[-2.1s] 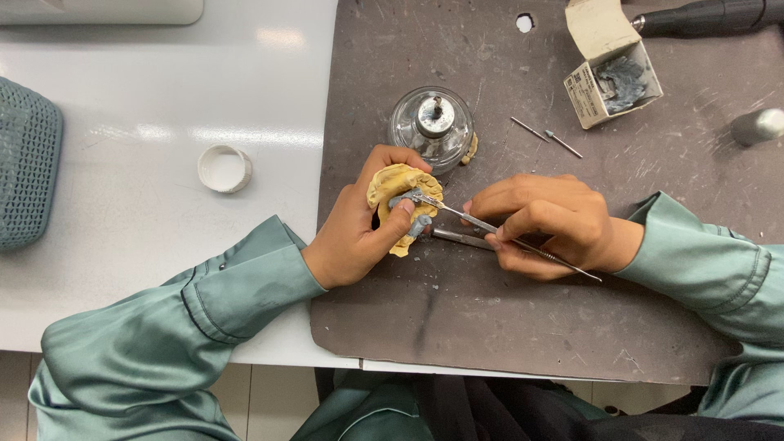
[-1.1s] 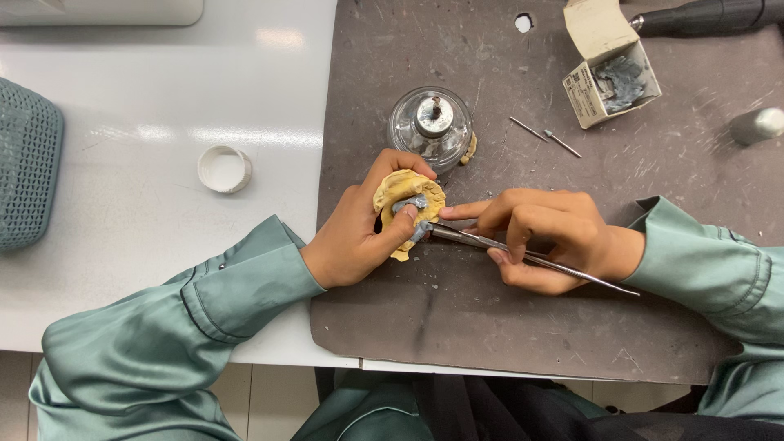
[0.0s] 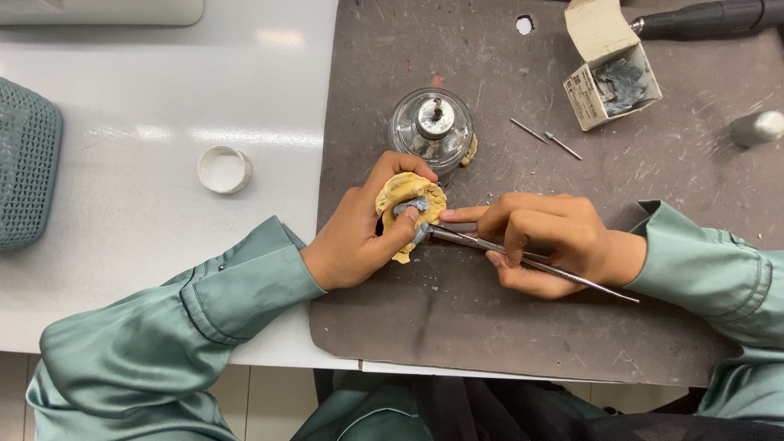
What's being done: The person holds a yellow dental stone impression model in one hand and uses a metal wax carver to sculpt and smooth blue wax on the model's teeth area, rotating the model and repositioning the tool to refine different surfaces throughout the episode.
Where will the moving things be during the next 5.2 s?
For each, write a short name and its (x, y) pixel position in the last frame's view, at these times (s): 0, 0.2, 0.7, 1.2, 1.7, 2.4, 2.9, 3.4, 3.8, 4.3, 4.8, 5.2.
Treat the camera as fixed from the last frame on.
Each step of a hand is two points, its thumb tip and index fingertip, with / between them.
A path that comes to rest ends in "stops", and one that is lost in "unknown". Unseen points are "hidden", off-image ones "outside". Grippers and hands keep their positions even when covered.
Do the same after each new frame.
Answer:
thin metal wax carver: (530, 261) (533, 263) (534, 264) (539, 259) (549, 261) (532, 282) stops
left hand: (411, 214)/(425, 177) (412, 214)/(425, 177) (412, 214)/(426, 177) (411, 213)/(425, 176) (411, 208)/(427, 172) (417, 215)/(450, 207) (415, 215)/(433, 186) (414, 216)/(432, 187) (415, 217)/(428, 188) stops
right hand: (492, 258)/(523, 260) (493, 258)/(524, 260) (494, 259)/(526, 260) (497, 251)/(531, 254) (504, 248)/(535, 257) (494, 278)/(533, 277) (491, 278)/(535, 278) (491, 282)/(527, 277) (493, 275)/(528, 275) (493, 274)/(523, 275) (493, 274)/(515, 272) (490, 274)/(514, 272)

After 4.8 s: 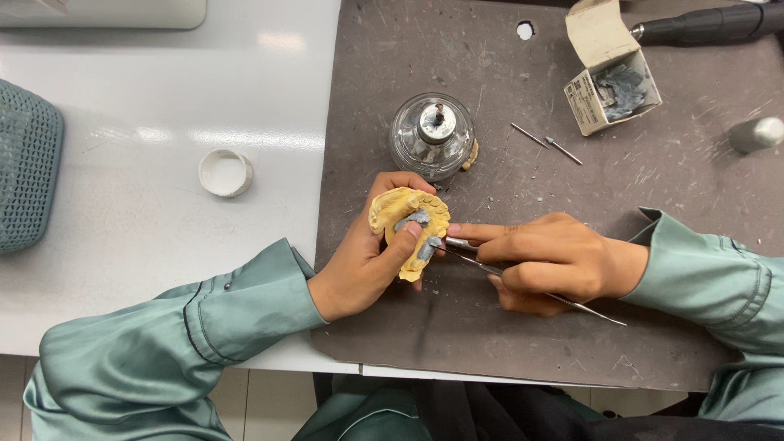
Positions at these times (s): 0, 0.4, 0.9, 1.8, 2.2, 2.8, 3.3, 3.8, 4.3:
thin metal wax carver: (530, 283) (530, 283) (531, 284) (525, 283) (525, 280) (521, 185) (516, 174) (587, 225) (514, 256)
right hand: (494, 278)/(516, 276) (490, 278)/(515, 276) (489, 276)/(515, 276) (486, 279)/(506, 276) (488, 286)/(510, 276) (510, 189)/(515, 169) (508, 182)/(513, 159) (530, 229)/(518, 215) (496, 258)/(518, 252)

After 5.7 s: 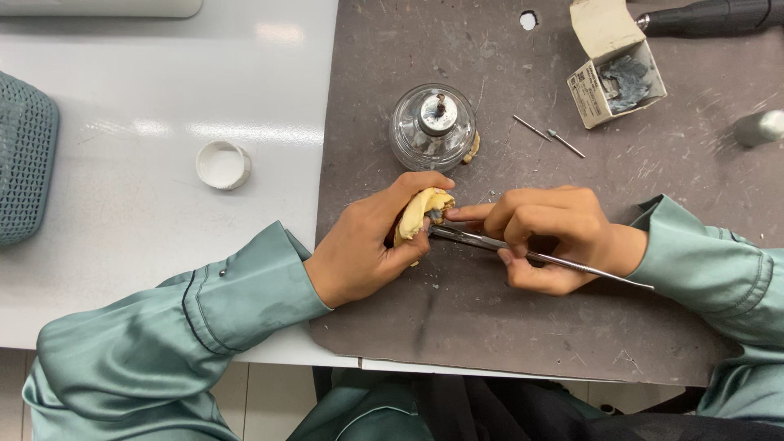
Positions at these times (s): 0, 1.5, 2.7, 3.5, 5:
yellow dental model with blue wax: (423, 216) (423, 221) (422, 216) (406, 206) (411, 207)
thin metal wax carver: (543, 257) (536, 267) (534, 269) (538, 167) (520, 237)
left hand: (429, 229)/(445, 181) (426, 242)/(448, 187) (428, 223)/(444, 181) (410, 202)/(429, 170) (413, 200)/(424, 167)
right hand: (503, 249)/(527, 251) (494, 257)/(524, 261) (494, 263)/(523, 263) (517, 166)/(530, 149) (501, 242)/(512, 229)

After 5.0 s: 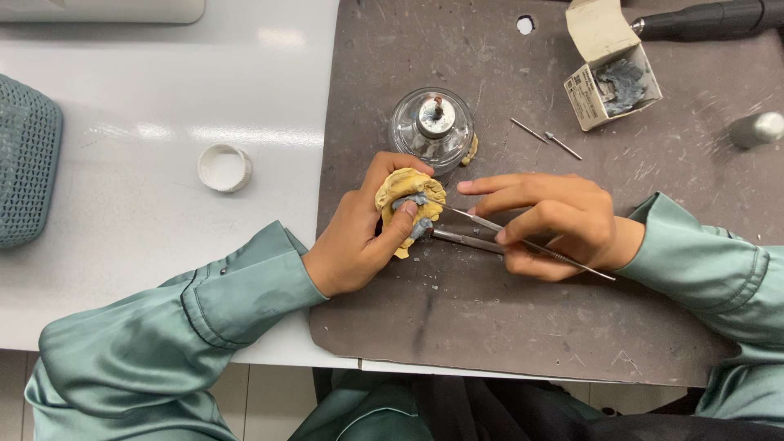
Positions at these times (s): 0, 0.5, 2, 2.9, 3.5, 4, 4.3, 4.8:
thin metal wax carver: (519, 238) (506, 238) (531, 264) (529, 268) (529, 269) (528, 268) (533, 263) (537, 261)
left hand: (413, 201)/(424, 168) (411, 205)/(421, 170) (418, 244)/(456, 187) stops
right hand: (500, 243)/(511, 229) (491, 251)/(499, 240) (507, 266)/(513, 260) (507, 267)/(510, 261) (505, 266)/(509, 265) (505, 266)/(505, 263) (511, 263)/(513, 259) (509, 262)/(513, 256)

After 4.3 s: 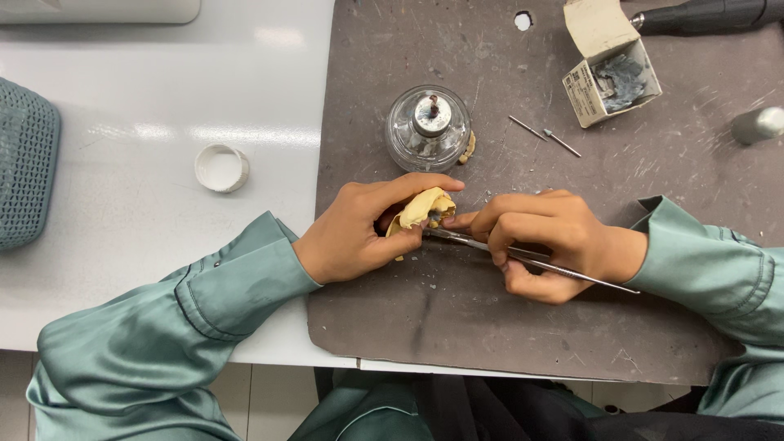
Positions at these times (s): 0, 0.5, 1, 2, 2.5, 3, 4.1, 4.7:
yellow dental model with blue wax: (423, 211) (422, 211) (423, 210) (416, 209) (411, 209) (410, 210) (407, 212) (424, 224)
thin metal wax carver: (533, 262) (535, 260) (532, 260) (529, 259) (529, 261) (549, 259) (545, 255) (548, 265)
left hand: (416, 235)/(455, 184) (417, 237)/(454, 184) (417, 237)/(454, 184) (419, 213)/(434, 175) (414, 209)/(426, 170) (413, 207)/(428, 171) (415, 211)/(414, 174) (428, 220)/(450, 185)
right hand: (511, 262)/(512, 258) (509, 261)/(512, 255) (510, 260)/(513, 257) (507, 258)/(516, 256) (507, 256)/(516, 256) (526, 250)/(522, 250) (504, 241)/(532, 233) (504, 258)/(540, 251)

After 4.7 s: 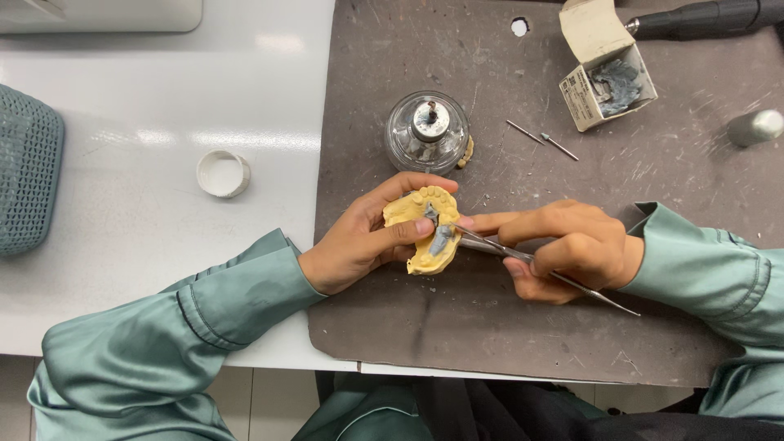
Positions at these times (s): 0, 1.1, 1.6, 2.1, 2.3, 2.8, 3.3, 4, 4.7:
yellow dental model with blue wax: (424, 228) (419, 239) (416, 234) (432, 237) (435, 242) stops
thin metal wax carver: (545, 268) (497, 164) (514, 179) stops
metal-handled scalpel knife: (490, 250) (490, 250) (507, 208) (616, 267) (583, 294) (559, 293) (554, 297) (532, 298) (569, 289)
left hand: (428, 224)/(450, 189) (419, 236)/(455, 210) (415, 228)/(447, 204) (430, 230)/(456, 201) (433, 240)/(454, 204) stops
right hand: (504, 261)/(539, 254) (522, 202)/(502, 188) (509, 219)/(508, 192) (552, 265)/(589, 248) (535, 314)/(536, 279) (505, 289)/(530, 270) (500, 280)/(519, 274) (495, 265)/(553, 297) (515, 280)/(547, 264)

